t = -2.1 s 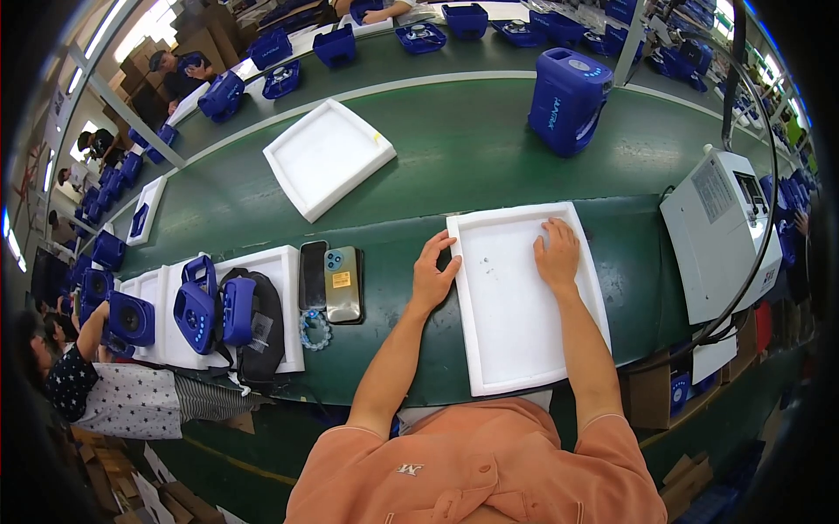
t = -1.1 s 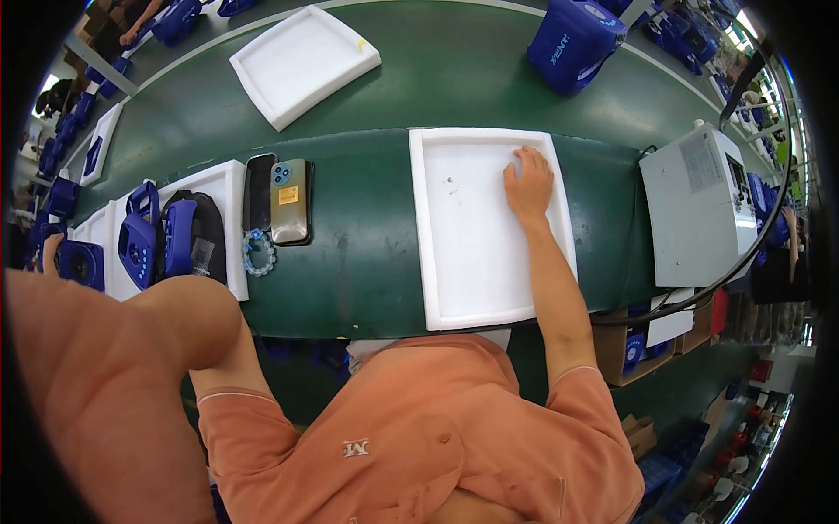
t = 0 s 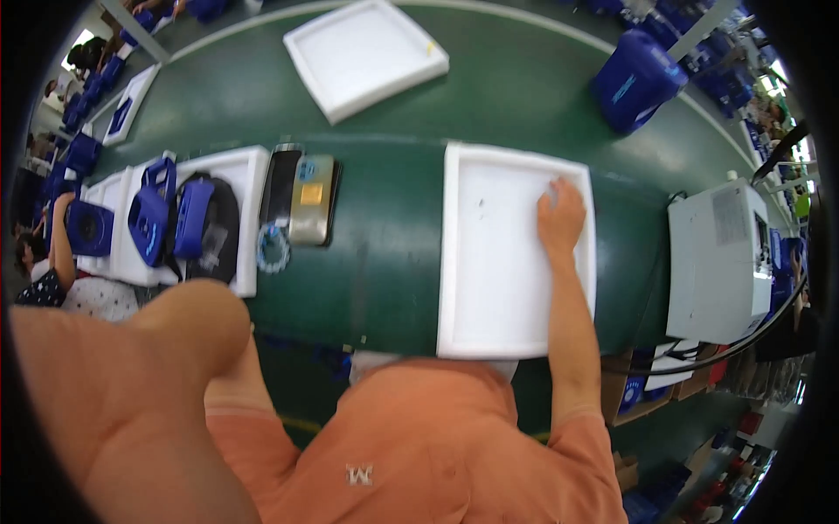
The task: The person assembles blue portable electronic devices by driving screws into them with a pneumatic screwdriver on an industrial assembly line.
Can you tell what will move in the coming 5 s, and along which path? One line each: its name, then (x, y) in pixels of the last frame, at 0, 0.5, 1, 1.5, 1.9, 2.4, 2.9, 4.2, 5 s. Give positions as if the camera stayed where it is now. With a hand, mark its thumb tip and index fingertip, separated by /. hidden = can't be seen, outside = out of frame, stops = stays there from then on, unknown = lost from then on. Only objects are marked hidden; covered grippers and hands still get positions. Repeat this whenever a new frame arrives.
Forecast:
left hand: (118, 468)/(70, 419) (150, 488)/(81, 401) (211, 293)/(184, 133) (462, 218)/(457, 195) (450, 212)/(455, 196) (462, 216)/(467, 201) (448, 222)/(469, 215) (456, 217)/(457, 193) (456, 217)/(458, 192)

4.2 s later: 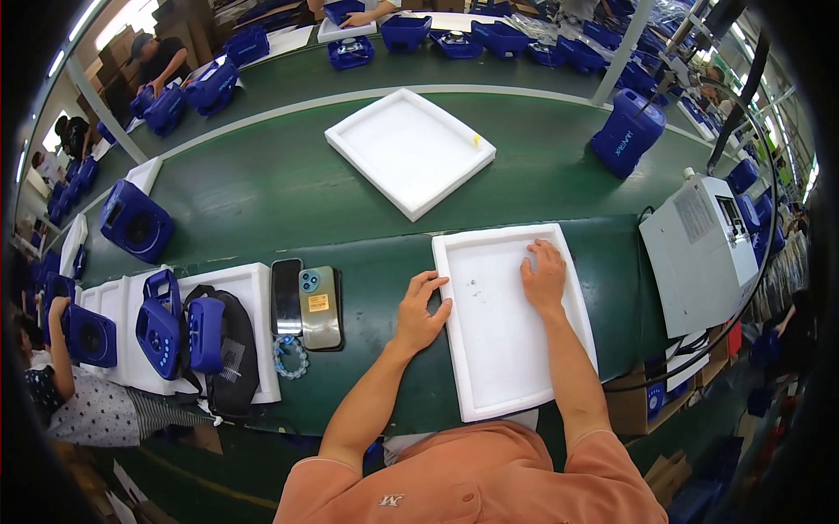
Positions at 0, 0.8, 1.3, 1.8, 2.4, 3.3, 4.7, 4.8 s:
blue portable speaker: (136, 221) (136, 221) (136, 221) (136, 221) (136, 221) (169, 207) (551, 268) (551, 268)
pneumatic screwdriver: (695, 50) hidden hidden hidden hidden hidden (729, 10) (725, 7)
left hand: (449, 301)/(445, 279) (449, 301)/(445, 279) (449, 302)/(444, 280) (537, 502)/(606, 473) (460, 329)/(469, 304) (142, 201)/(147, 205) (480, 279)/(446, 248) (485, 262)/(447, 233)
right hand: (527, 260)/(531, 248) (528, 259)/(532, 248) (528, 259)/(532, 247) (527, 260)/(531, 247) (535, 261)/(538, 247) (547, 273)/(548, 258) unknown

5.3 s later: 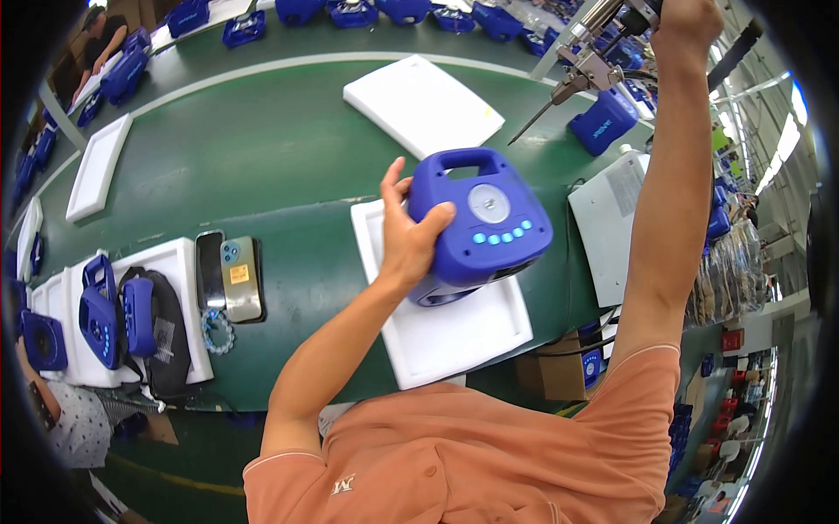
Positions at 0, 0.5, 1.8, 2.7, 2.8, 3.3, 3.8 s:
pneumatic screwdriver: (613, 26) (541, 40) (604, 44) (570, 76) (576, 77) (621, 89) (613, 73)
left hand: (451, 206)/(398, 161) (464, 204)/(409, 164) (445, 164)/(436, 153) (455, 169)/(444, 155) (458, 165)/(447, 153) (464, 189)/(455, 155) (466, 230)/(428, 179)

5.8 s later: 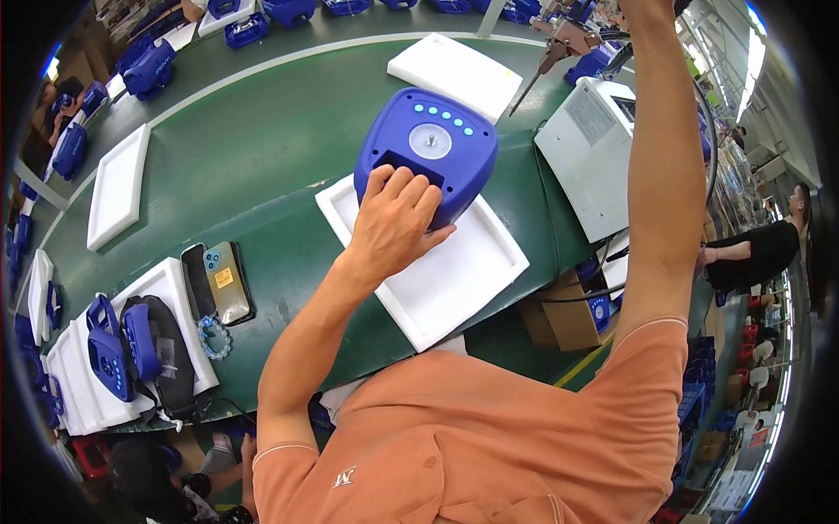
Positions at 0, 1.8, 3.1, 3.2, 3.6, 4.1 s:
blue portable speaker: (426, 160) (415, 189) (345, 59) (347, 59) (360, 67) (360, 67)
pneumatic screwdriver: (583, 13) hidden outside outside hidden hidden
left hand: (446, 231)/(436, 205) (424, 263)/(396, 250) (332, 79)/(329, 43) (337, 90)/(336, 49) (316, 193)/(305, 185) (335, 203)/(328, 200)

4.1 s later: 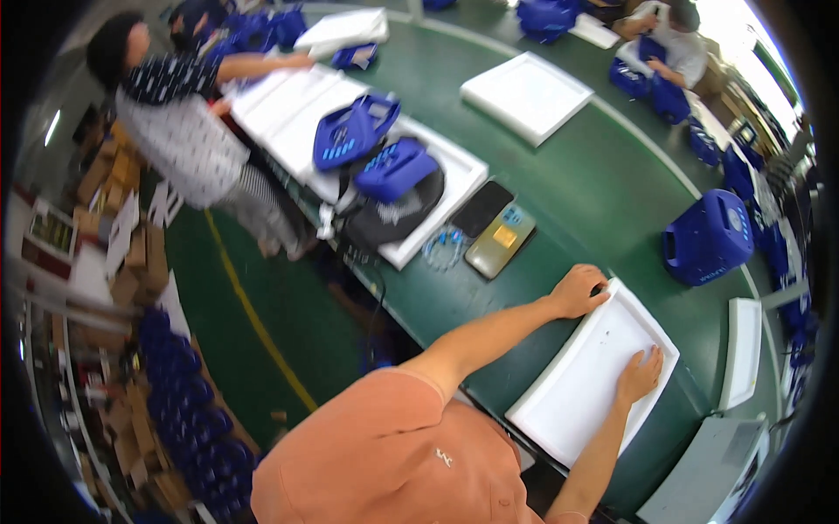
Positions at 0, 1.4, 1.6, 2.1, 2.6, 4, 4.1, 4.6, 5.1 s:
left hand: (608, 296)/(604, 288) (618, 292)/(618, 287) (609, 288)/(609, 285) (607, 288)/(603, 284) (600, 286)/(600, 282) (597, 292)/(601, 274) (597, 294)/(601, 275) (594, 284)/(596, 277) (592, 284)/(588, 282)

